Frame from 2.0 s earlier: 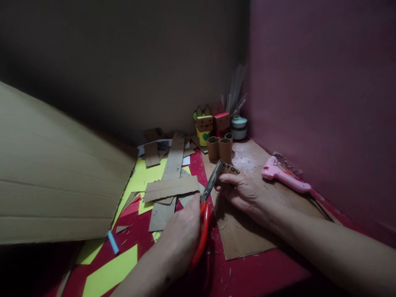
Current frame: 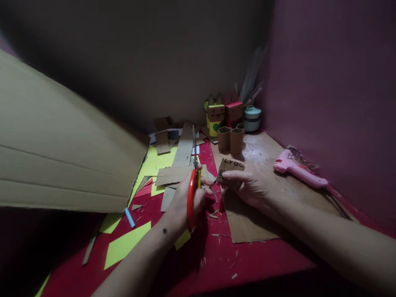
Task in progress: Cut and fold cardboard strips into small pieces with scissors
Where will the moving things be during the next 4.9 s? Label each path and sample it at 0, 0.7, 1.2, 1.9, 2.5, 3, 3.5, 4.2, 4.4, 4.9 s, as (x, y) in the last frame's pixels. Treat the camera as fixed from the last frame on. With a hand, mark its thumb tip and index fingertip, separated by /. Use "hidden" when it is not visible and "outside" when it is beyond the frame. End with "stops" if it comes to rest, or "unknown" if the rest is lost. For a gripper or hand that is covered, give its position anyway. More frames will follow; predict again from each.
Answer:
red and yellow handled scissors: (195, 169) (211, 185) (211, 185) (205, 178) (212, 183) (211, 185) (211, 180) (192, 164) stops
small printed folded cardboard strip: (231, 169) (240, 158) (239, 158) (236, 161) (239, 159) (238, 159) (237, 157) (222, 172) (218, 179) (219, 177)
left hand: (208, 187)/(207, 170) (211, 198)/(214, 180) (212, 200)/(217, 183) (212, 194)/(213, 181) (213, 199)/(216, 179) (213, 203)/(215, 189) (213, 196)/(216, 181) (212, 178)/(204, 167) (211, 180)/(200, 164) (211, 180)/(199, 164)
right hand: (223, 175)/(222, 167) (233, 162)/(236, 157) (233, 163)/(234, 157) (231, 164)/(235, 158) (233, 165)/(235, 158) (232, 165)/(234, 157) (231, 163)/(234, 161) (222, 182)/(216, 172) (219, 189)/(209, 179) (218, 183)/(213, 176)

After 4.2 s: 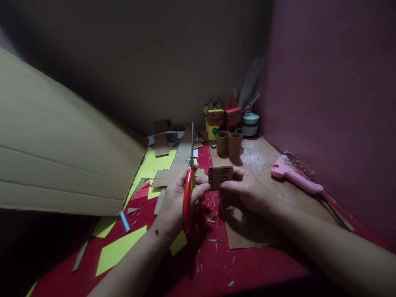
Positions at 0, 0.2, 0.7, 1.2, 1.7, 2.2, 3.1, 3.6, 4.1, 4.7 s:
red and yellow handled scissors: (191, 167) (189, 167) (189, 170) (198, 174) (198, 181) (206, 186) stops
small printed folded cardboard strip: (220, 177) (217, 183) (217, 181) (223, 180) (229, 170) (236, 161) stops
left hand: (211, 182)/(202, 171) (209, 185)/(198, 168) (209, 184)/(197, 167) (216, 188)/(201, 169) (203, 188)/(204, 173) (201, 197)/(206, 176) (202, 199)/(210, 181) (203, 199)/(207, 180) (205, 199)/(212, 183) (203, 200)/(210, 181)
right hand: (220, 186)/(214, 176) (217, 193)/(207, 183) (216, 188)/(211, 180) (217, 185)/(215, 180) (227, 167)/(226, 163) (234, 160)/(231, 154) stops

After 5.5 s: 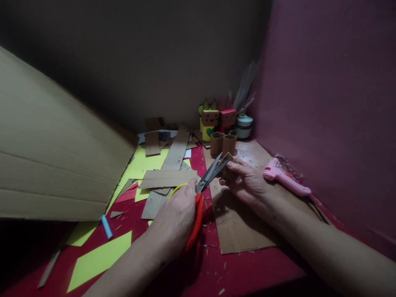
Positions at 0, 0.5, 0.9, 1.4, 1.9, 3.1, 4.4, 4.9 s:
red and yellow handled scissors: (199, 190) (199, 191) (199, 192) (200, 194) (200, 195) (201, 195) (188, 178) (189, 180)
small printed folded cardboard strip: (229, 166) (228, 167) (228, 167) (227, 168) (226, 172) (223, 175) (216, 192) (215, 187)
left hand: (197, 204)/(202, 183) (195, 209)/(200, 191) (195, 214)/(197, 199) (195, 214)/(199, 198) (197, 213)/(200, 203) (196, 215)/(201, 204) (207, 193)/(202, 175) (206, 194)/(197, 170)
right hand: (226, 163)/(225, 156) (225, 164)/(225, 157) (224, 165)/(224, 159) (224, 166)/(224, 161) (221, 170)/(221, 164) (222, 168)/(223, 167) (212, 182)/(213, 179) (210, 192)/(206, 189)

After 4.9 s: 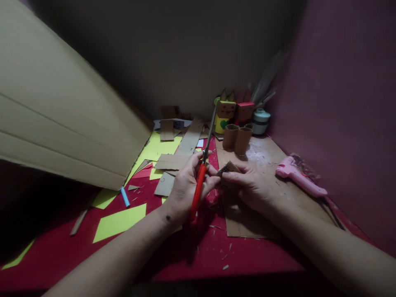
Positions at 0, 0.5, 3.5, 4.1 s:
small printed folded cardboard strip: (228, 172) (225, 179) (236, 161) (218, 178)
left hand: (219, 178)/(212, 155) (219, 183)/(214, 158) (208, 178)/(208, 174) (218, 182)/(213, 166)
right hand: (223, 176)/(220, 173) (223, 177)/(221, 177) (235, 161)/(228, 157) (220, 185)/(218, 155)

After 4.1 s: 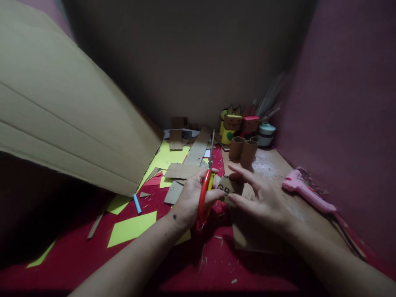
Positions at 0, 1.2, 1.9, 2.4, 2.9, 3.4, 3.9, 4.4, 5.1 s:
red and yellow handled scissors: (210, 170) (213, 190) (211, 189) (213, 189) (212, 190) (211, 188) (207, 183) (209, 188) (202, 186)
small printed folded cardboard strip: (226, 189) (243, 175) (242, 177) (241, 177) (240, 178) (240, 177) (240, 177) (243, 174) (243, 174)
left hand: (227, 193)/(221, 177) (209, 198)/(216, 190) (209, 200)/(212, 196) (212, 200)/(221, 188) (203, 205)/(212, 198) (208, 200)/(211, 193) (207, 192)/(214, 178) (203, 195)/(210, 179) (198, 193)/(200, 182)
right hand: (229, 196)/(226, 167) (240, 174)/(239, 168) (239, 175)/(238, 168) (239, 175)/(238, 170) (239, 177)/(238, 172) (239, 175)/(238, 170) (239, 174)/(238, 167) (241, 171)/(241, 166) (241, 177)/(239, 174)

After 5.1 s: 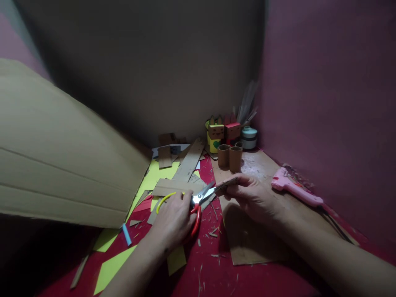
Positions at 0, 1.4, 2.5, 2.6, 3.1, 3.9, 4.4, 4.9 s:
small printed folded cardboard strip: (228, 185) (222, 193) (216, 194) (222, 194) stops
left hand: (191, 210)/(192, 197) (203, 187)/(206, 180) (208, 198)/(213, 200) (207, 198)/(213, 199) (207, 202)/(210, 196) (208, 201)/(213, 196) (211, 203)/(216, 197) (213, 206)/(218, 189)
right hand: (226, 188)/(224, 185) (229, 182)/(211, 191) (223, 202)/(209, 186) (221, 213)/(212, 182) (213, 211)/(216, 190) (212, 210)/(215, 196) (213, 210)/(217, 197) (217, 214)/(211, 198)

